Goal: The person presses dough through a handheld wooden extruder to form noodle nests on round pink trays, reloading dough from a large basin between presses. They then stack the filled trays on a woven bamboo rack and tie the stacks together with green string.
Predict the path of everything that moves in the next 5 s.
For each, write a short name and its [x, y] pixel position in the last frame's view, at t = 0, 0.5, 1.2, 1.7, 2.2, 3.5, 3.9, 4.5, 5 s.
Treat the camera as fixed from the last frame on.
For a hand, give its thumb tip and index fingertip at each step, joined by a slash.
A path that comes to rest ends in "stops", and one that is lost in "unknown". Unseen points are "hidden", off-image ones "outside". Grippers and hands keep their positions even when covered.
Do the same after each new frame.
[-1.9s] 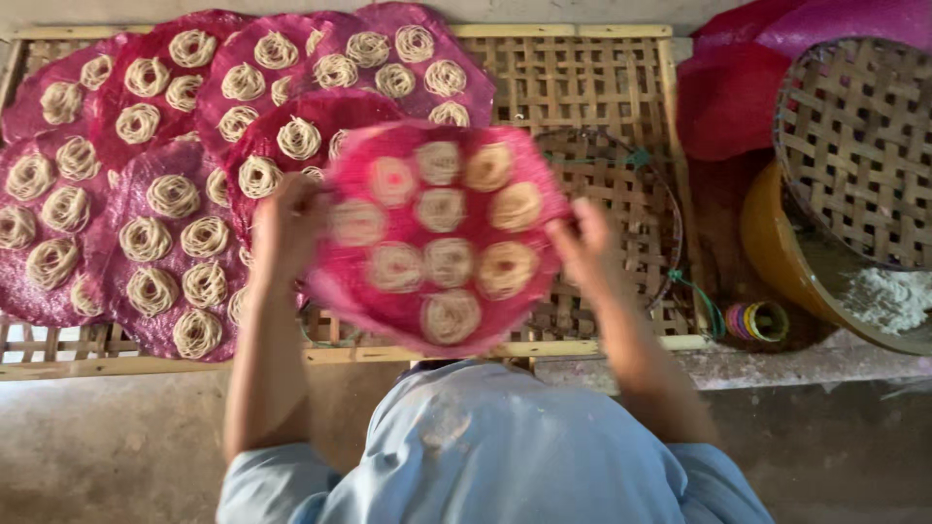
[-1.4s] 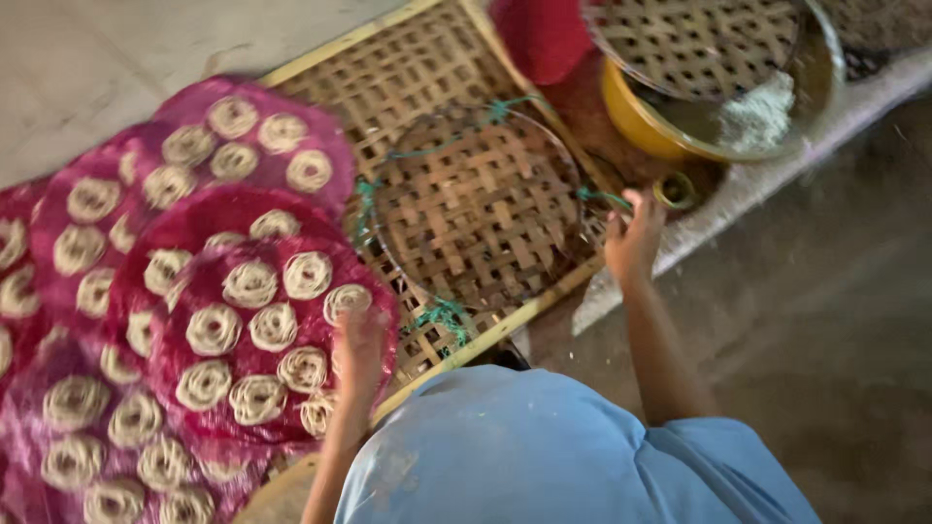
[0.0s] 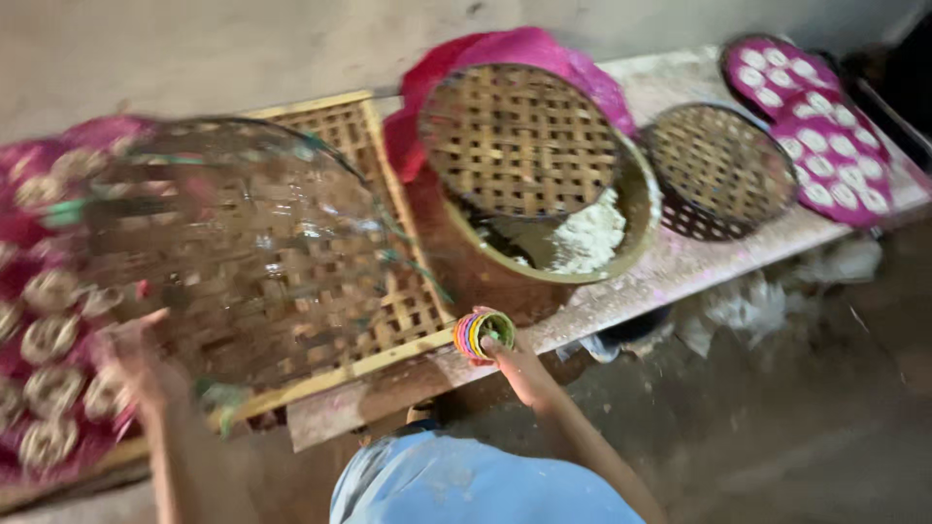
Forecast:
round bamboo tray with green strings: [236, 262] [354, 81] [646, 99] [810, 146] [838, 122] [814, 133] stops
pink sheet with white noodle nests: [833, 170] [833, 170] [833, 170] [833, 170] [833, 170] [833, 171] [825, 172] outside outside
small green plastic cup: [491, 335] [681, 261] hidden hidden [639, 175] stops
left hand: [122, 313]/[158, 304] [185, 193]/[211, 175] [537, 219]/[503, 215] [668, 205]/[655, 206] [664, 253]/[655, 234] [783, 130]/[766, 120] [762, 136]/[748, 136] outside [891, 46]/[880, 44]
right hand: [487, 336]/[476, 311] [709, 260]/[673, 240] [640, 152]/[615, 160] [867, 221]/[843, 211] [827, 182]/[811, 176] [895, 172]/[892, 178] [881, 184]/[881, 188] outside outside

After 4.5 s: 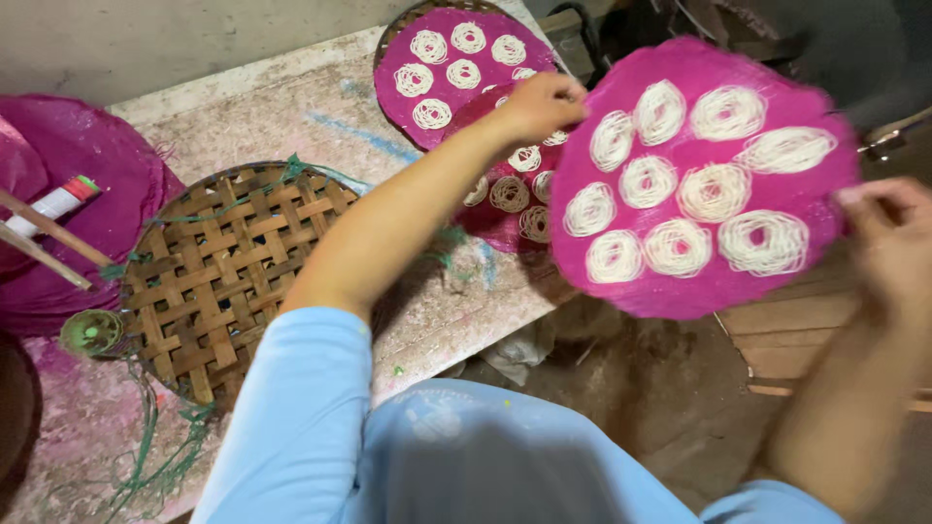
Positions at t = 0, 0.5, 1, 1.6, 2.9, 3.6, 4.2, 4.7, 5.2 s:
round woven bamboo tray: outside outside outside outside outside outside outside outside [262, 258]
pink sheet with white noodle nests: [699, 178] [525, 166] [264, 283] [239, 291] [239, 291] [239, 291] [239, 291] [239, 291] hidden
small green plastic cup: [90, 333] [90, 333] [99, 330] [109, 327] [137, 250] [270, 237] [368, 207] [339, 217] hidden
left hand: [587, 113]/[583, 115] [339, 118]/[351, 104] [148, 301]/[147, 287] [135, 333]/[63, 303] [150, 269]/[85, 238] [247, 275]/[206, 214] outside outside [101, 331]/[77, 301]
right hand: [826, 203]/[834, 197] [680, 127]/[687, 113] [369, 192]/[370, 190] [410, 194]/[409, 180] [253, 367]/[240, 342] [276, 250]/[266, 231] [387, 193]/[389, 164] [337, 227]/[336, 199] [395, 260]/[403, 225]

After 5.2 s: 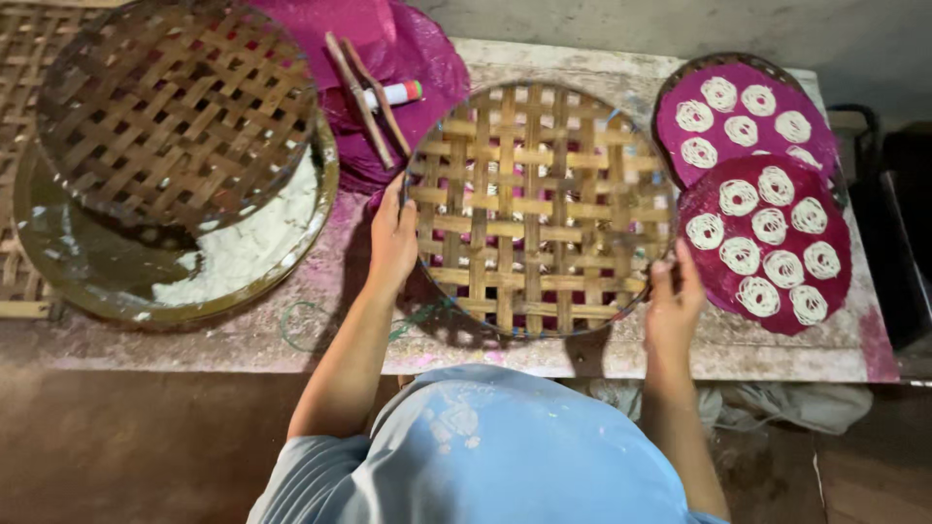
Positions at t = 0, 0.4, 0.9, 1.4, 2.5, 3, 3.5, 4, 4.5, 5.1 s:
round woven bamboo tray: [539, 207] [518, 220] [519, 218] [519, 218] [519, 218] [519, 218] [519, 218] hidden hidden hidden
dark red sheet with white noodle nests: [763, 242] [763, 242] [763, 242] [772, 238] [762, 206] [537, 208] [516, 207] stops
small bright pink plastic cup: [385, 208] [385, 208] [385, 208] [385, 208] [385, 208] [385, 206] [386, 205] [447, 230] [525, 307] [590, 261]
small orange plastic cup: hidden hidden hidden hidden hidden hidden hidden hidden [397, 195] [430, 144]
left hand: [406, 203]/[404, 173] [399, 217]/[396, 190] [620, 210]/[630, 186] [694, 198]/[676, 187] [642, 124]/[644, 116] [427, 190]/[422, 179] [395, 225]/[379, 170] [451, 265]/[421, 187] [419, 218]/[368, 154] [448, 165]/[401, 104]
right hand: [658, 261]/[675, 235] [615, 272]/[636, 249] [829, 275]/[844, 271] [849, 261]/[855, 272] [860, 183]/[862, 175] [636, 191]/[640, 184] [653, 204]/[666, 191] [486, 272]/[489, 212] [522, 333]/[521, 281] [569, 293]/[599, 238]

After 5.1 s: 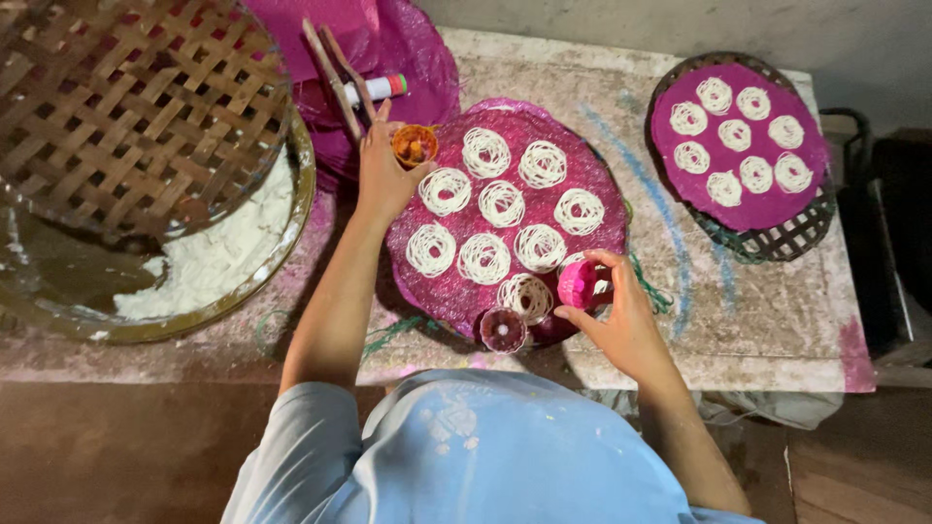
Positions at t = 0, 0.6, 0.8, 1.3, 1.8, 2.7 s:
round woven bamboo tray: [138, 114] [138, 114] [138, 114] [306, 92] [514, 217] [521, 220]
small bright pink plastic cup: [581, 282] [605, 167] [605, 169] [605, 169] hidden hidden
left hand: [435, 168]/[385, 103] [345, 170]/[318, 137] [88, 206]/[24, 233] [205, 176]/[191, 145] [396, 249]/[387, 225] [670, 153]/[680, 118]
right hand: [558, 311]/[590, 255] [579, 180]/[627, 140] [608, 179]/[652, 148] [614, 208]/[623, 175] [625, 289]/[646, 258] [816, 202]/[819, 197]

